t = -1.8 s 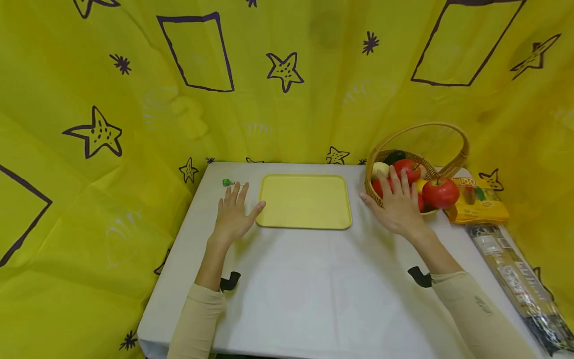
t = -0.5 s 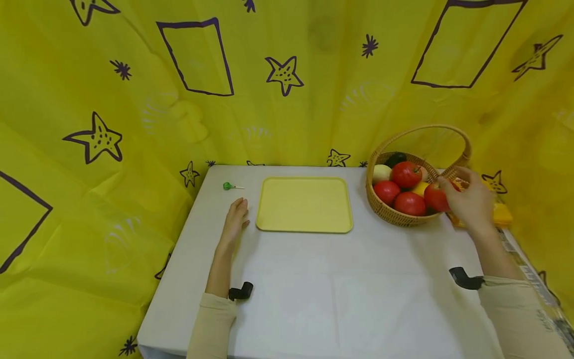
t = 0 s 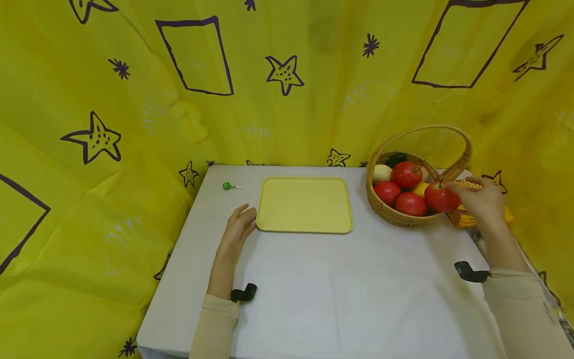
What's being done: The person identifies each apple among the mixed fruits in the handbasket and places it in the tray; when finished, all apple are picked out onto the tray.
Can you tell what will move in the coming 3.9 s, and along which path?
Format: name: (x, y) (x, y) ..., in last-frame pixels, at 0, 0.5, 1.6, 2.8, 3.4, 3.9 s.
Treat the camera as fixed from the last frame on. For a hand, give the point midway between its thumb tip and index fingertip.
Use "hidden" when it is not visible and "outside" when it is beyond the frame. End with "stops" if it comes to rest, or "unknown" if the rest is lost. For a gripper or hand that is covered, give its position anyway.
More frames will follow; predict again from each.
red apple: (442, 196) (442, 197) (427, 182) (373, 176) (354, 176) (342, 175)
right hand: (465, 181) (458, 182) (439, 169) (387, 162) (367, 161) (354, 161)

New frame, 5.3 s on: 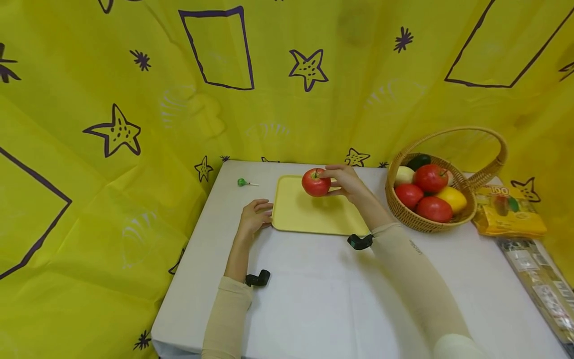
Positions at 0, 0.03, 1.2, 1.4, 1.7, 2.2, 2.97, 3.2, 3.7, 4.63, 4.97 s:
red apple: (316, 182) (315, 182) (292, 185) stops
right hand: (326, 171) (325, 171) (300, 174) (301, 173) (306, 172) (317, 165) (356, 156) (374, 157) (408, 160) (458, 159) unknown

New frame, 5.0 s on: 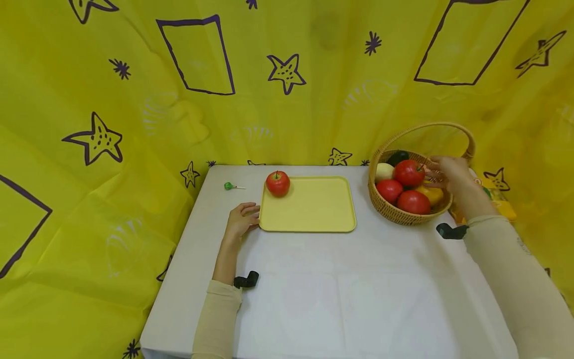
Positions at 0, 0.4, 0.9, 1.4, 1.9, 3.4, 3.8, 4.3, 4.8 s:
red apple: (409, 174) (408, 173) (407, 172) (397, 166) (394, 165) (393, 175) (378, 178) (359, 181) (342, 180)

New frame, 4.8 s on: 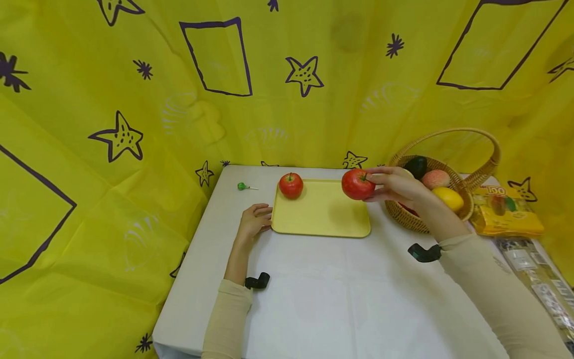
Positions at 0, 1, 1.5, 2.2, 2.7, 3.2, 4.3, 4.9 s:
red apple: (358, 184) (338, 181) (330, 182) (324, 184) stops
right hand: (370, 176) (348, 174) (339, 176) (331, 178) (336, 179) (347, 167) (392, 168) (416, 169)

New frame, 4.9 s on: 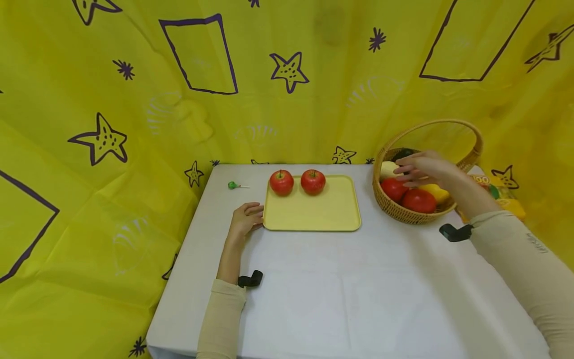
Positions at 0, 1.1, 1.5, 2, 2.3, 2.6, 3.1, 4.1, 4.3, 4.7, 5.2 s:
red apple: (419, 201) (419, 201) (419, 201) (419, 202) (420, 200) (422, 195) (425, 184) (413, 178) (410, 177) (400, 178) (379, 180)
right hand: (402, 162) (437, 179) (431, 183) (426, 188) (428, 186) (424, 184) (436, 168) (422, 161) (419, 163) (408, 163) (387, 166)

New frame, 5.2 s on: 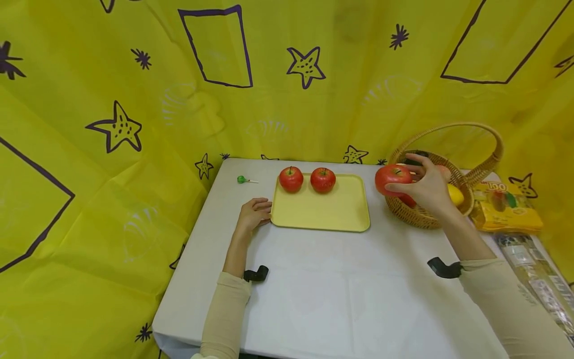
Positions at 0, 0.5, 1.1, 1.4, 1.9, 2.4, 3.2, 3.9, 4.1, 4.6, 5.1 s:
red apple: (394, 182) (373, 178) (351, 177) (342, 179) (327, 181) (317, 191) (298, 202) (290, 209) stops
right hand: (402, 167) (381, 166) (358, 166) (349, 167) (334, 171) (323, 182) (302, 195) (293, 201) (293, 201) (309, 191) (339, 181)

